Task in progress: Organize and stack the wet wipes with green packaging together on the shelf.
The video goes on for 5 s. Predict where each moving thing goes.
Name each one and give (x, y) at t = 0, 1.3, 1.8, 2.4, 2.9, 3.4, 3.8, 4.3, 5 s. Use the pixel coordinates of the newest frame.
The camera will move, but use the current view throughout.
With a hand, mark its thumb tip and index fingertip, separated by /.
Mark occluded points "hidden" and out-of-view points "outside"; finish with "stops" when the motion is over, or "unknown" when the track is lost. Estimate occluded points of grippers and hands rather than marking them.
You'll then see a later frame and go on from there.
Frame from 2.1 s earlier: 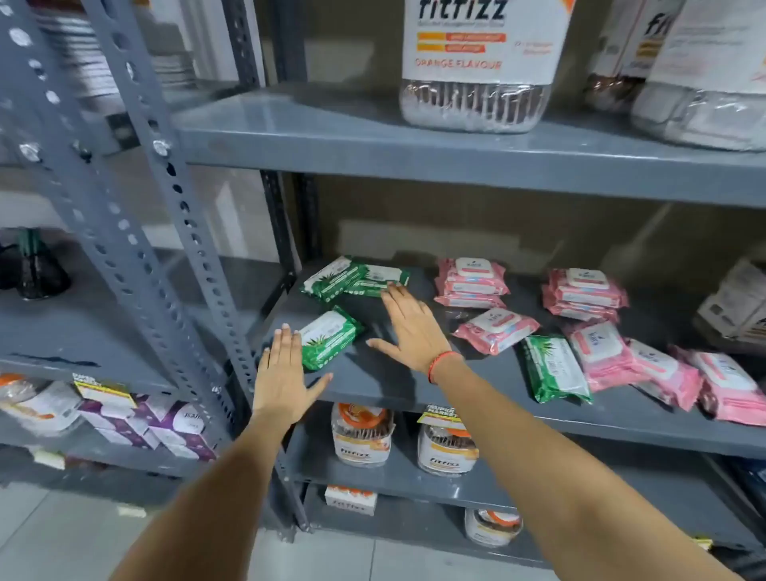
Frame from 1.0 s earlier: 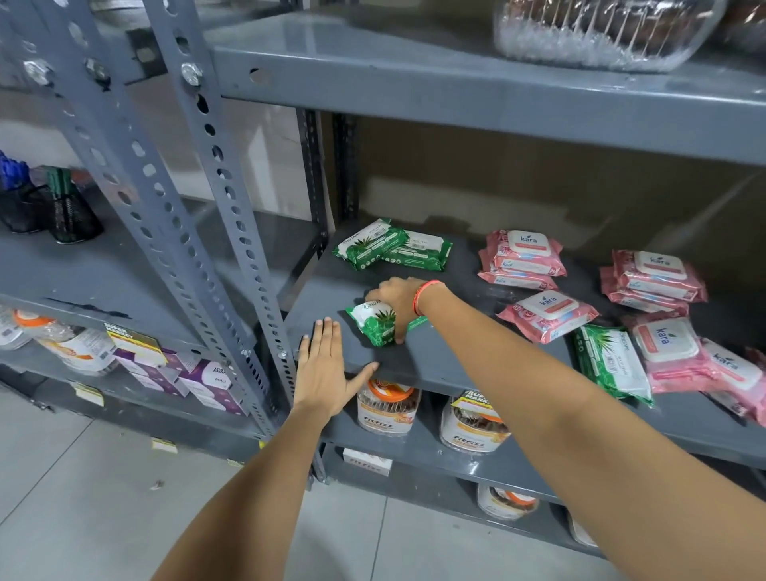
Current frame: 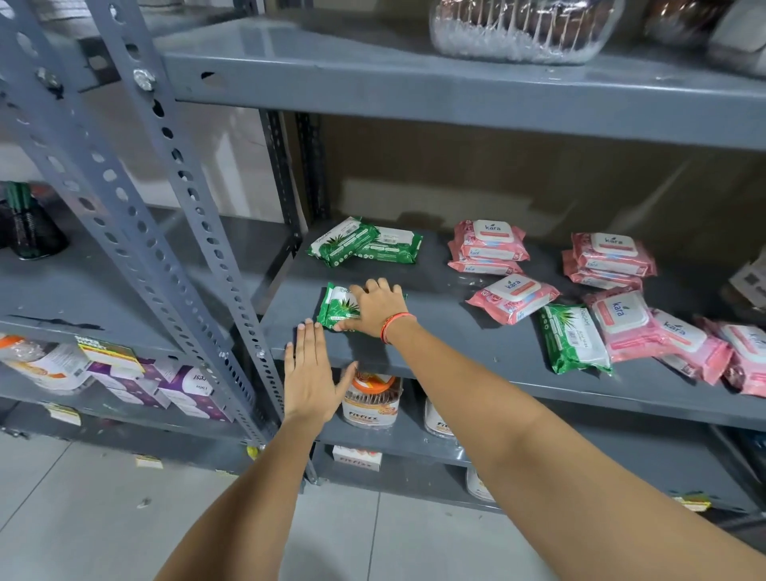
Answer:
green wet wipes pack: (574, 339) (567, 340) (565, 354) (420, 297) (366, 289) (364, 282) (357, 291) (349, 295) (350, 295)
left hand: (354, 358)/(314, 323) (448, 372)/(449, 337) (457, 386)/(449, 341) (387, 385)/(391, 353) (394, 392)/(395, 347) (341, 381)/(336, 339) (331, 368)/(330, 341) stops
right hand: (336, 322)/(354, 284) (545, 343)/(598, 349) (550, 354)/(587, 364) (408, 305)/(446, 303) (355, 305)/(392, 292) (342, 290)/(385, 272) (347, 307)/(363, 269) (338, 313)/(343, 268) (349, 329)/(349, 268)

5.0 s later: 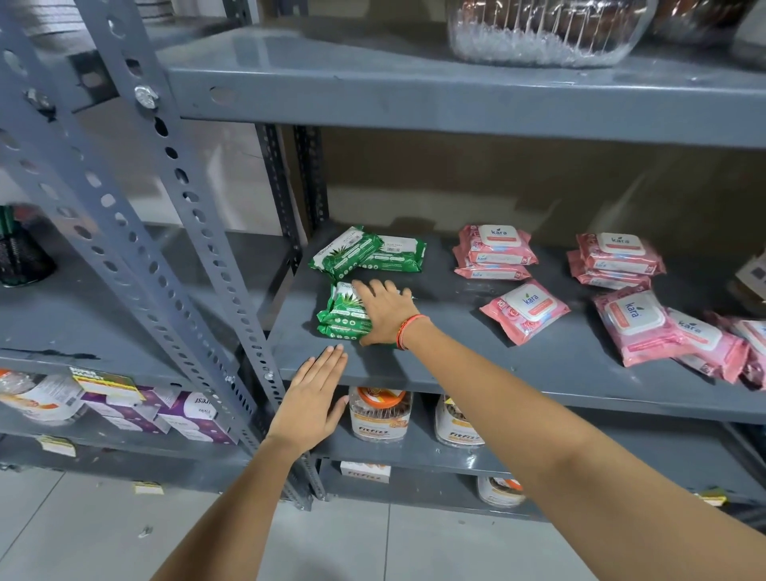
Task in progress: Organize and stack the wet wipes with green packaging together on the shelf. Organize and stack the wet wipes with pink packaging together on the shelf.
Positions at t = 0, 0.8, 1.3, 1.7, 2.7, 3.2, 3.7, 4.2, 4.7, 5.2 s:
pink wet wipes pack: (524, 310) (515, 315) (511, 316) (499, 332) (505, 325) (509, 336) stops
pink wet wipes pack: (638, 323) (638, 323) (638, 323) (638, 323) (638, 323) (635, 315) (543, 293) (523, 304) (512, 306) (509, 308)
left hand: (346, 391)/(342, 354) (447, 388)/(445, 354) (439, 386)/(445, 352) (453, 397)/(446, 353) (462, 381)/(443, 346) stops
right hand: (360, 344)/(357, 280) (519, 342)/(503, 285) (537, 331)/(499, 294) (520, 348)/(483, 302) (504, 322)/(516, 285) (609, 334)/(658, 302) (525, 304)/(560, 296) (506, 315)/(543, 296) (526, 328)/(506, 279) (506, 339)/(507, 276)

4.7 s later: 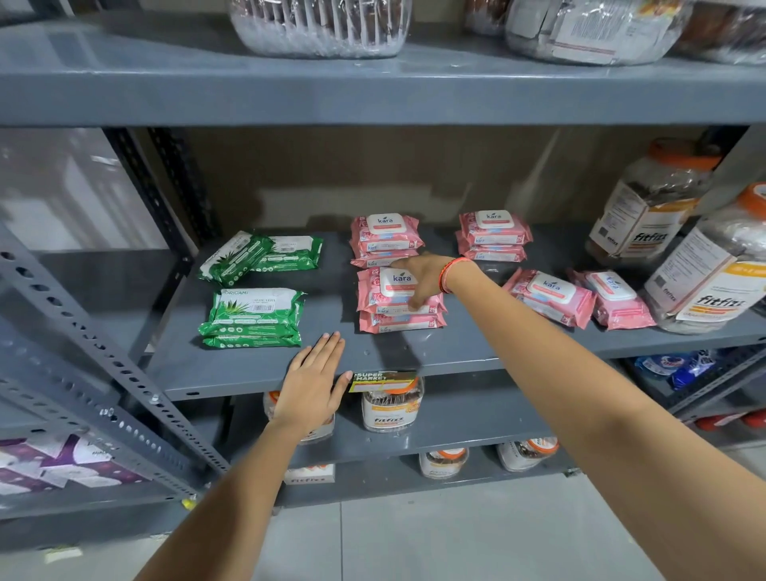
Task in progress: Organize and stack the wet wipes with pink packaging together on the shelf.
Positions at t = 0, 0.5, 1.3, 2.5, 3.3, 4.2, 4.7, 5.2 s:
pink wet wipes pack: (615, 298) (615, 298) (615, 298) (615, 298) (615, 298) (601, 286) (548, 277) (538, 280)
left hand: (350, 366)/(338, 339) (350, 368)/(338, 336) (466, 372)/(463, 337) (459, 367)/(460, 337) (489, 361)/(482, 329) (483, 365)/(475, 338) stops
right hand: (411, 308)/(391, 264) (396, 321)/(391, 261) (529, 311)/(551, 277) (521, 315)/(527, 284) (530, 316)/(526, 271) (585, 290)/(621, 282) (531, 287)/(561, 273) (536, 302)/(547, 278)

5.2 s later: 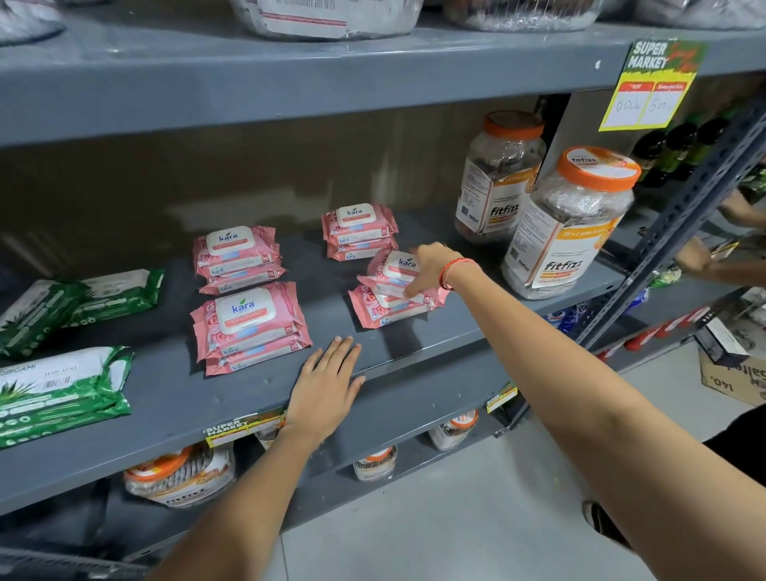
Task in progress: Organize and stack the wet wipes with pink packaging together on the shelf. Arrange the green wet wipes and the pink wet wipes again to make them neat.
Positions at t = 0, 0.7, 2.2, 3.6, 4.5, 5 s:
pink wet wipes pack: (257, 353) (257, 353) (257, 353) (255, 352) (238, 358) (238, 358)
pink wet wipes pack: (248, 317) (248, 317) (248, 317) (242, 318) (220, 315) (220, 315)
pink wet wipes pack: (393, 308) (393, 308) (398, 307) (407, 300) stops
left hand: (358, 377)/(351, 347) (360, 377)/(352, 345) (382, 328)/(356, 288) (240, 358)/(219, 312) (21, 435)/outside (23, 429)/outside
right hand: (402, 299)/(413, 269) (384, 315)/(376, 251) (404, 313)/(417, 255) (260, 355)/(264, 289) (76, 419)/(72, 339) (94, 418)/(69, 349)

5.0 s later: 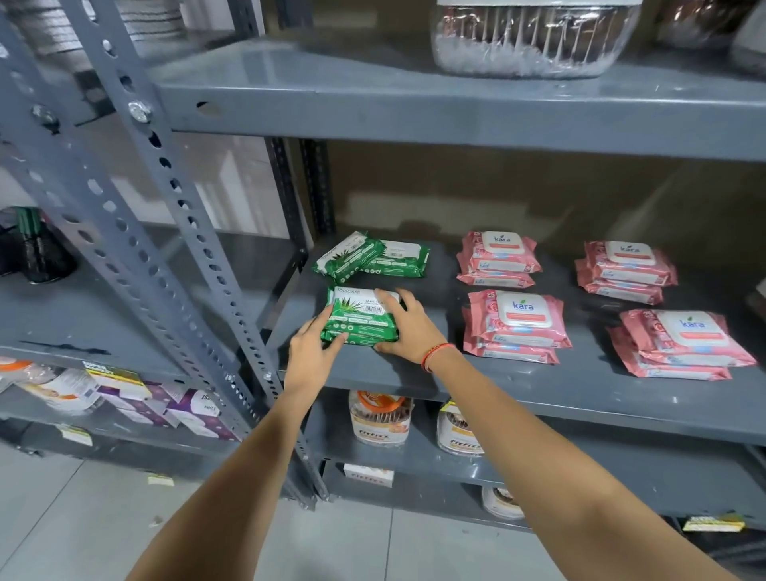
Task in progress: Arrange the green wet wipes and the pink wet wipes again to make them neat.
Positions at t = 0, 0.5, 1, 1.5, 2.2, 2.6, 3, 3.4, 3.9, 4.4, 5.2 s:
green wet wipes pack: (348, 256) (348, 256) (344, 259) (343, 264) (380, 247) (383, 251) (385, 249) (389, 247) (387, 251) (384, 250) (390, 248)
left hand: (344, 333)/(329, 304) (353, 360)/(307, 318) (356, 369)/(314, 332) (358, 369)/(317, 331) (357, 369)/(317, 337) (357, 369)/(317, 340) (357, 368)/(317, 337) (357, 369)/(320, 343) stops
right hand: (377, 346)/(378, 289) (367, 297)/(394, 243) (355, 281)/(339, 232) (363, 269)/(335, 242) (373, 273)/(376, 226) (375, 254)/(381, 233) (374, 261)/(385, 227) (383, 272)/(385, 221) (382, 280)/(380, 224) (365, 272)/(382, 236) (319, 323)/(343, 273)

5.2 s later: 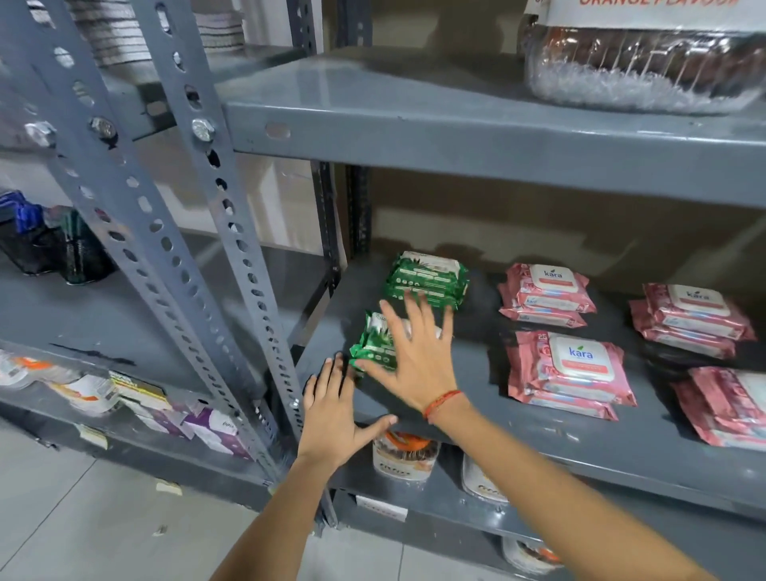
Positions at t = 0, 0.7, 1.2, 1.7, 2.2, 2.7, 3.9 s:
pink wet wipes pack: (574, 364) (574, 364) (591, 376) (585, 371) (579, 364) stops
pink wet wipes pack: (739, 400) (739, 400) (739, 400) (739, 400) (739, 400) outside outside
left hand: (394, 413)/(350, 373) (395, 417)/(344, 361) (505, 471)/(478, 398) (500, 457)/(465, 415) (516, 467)/(484, 405) (661, 494)/(665, 447) (672, 478)/(660, 437)
right hand: (356, 355)/(384, 302) (377, 373)/(395, 332) (500, 403)/(535, 354) (528, 393)/(552, 352) (536, 399)/(566, 351) (700, 427)/(737, 384) (711, 425)/(736, 395)

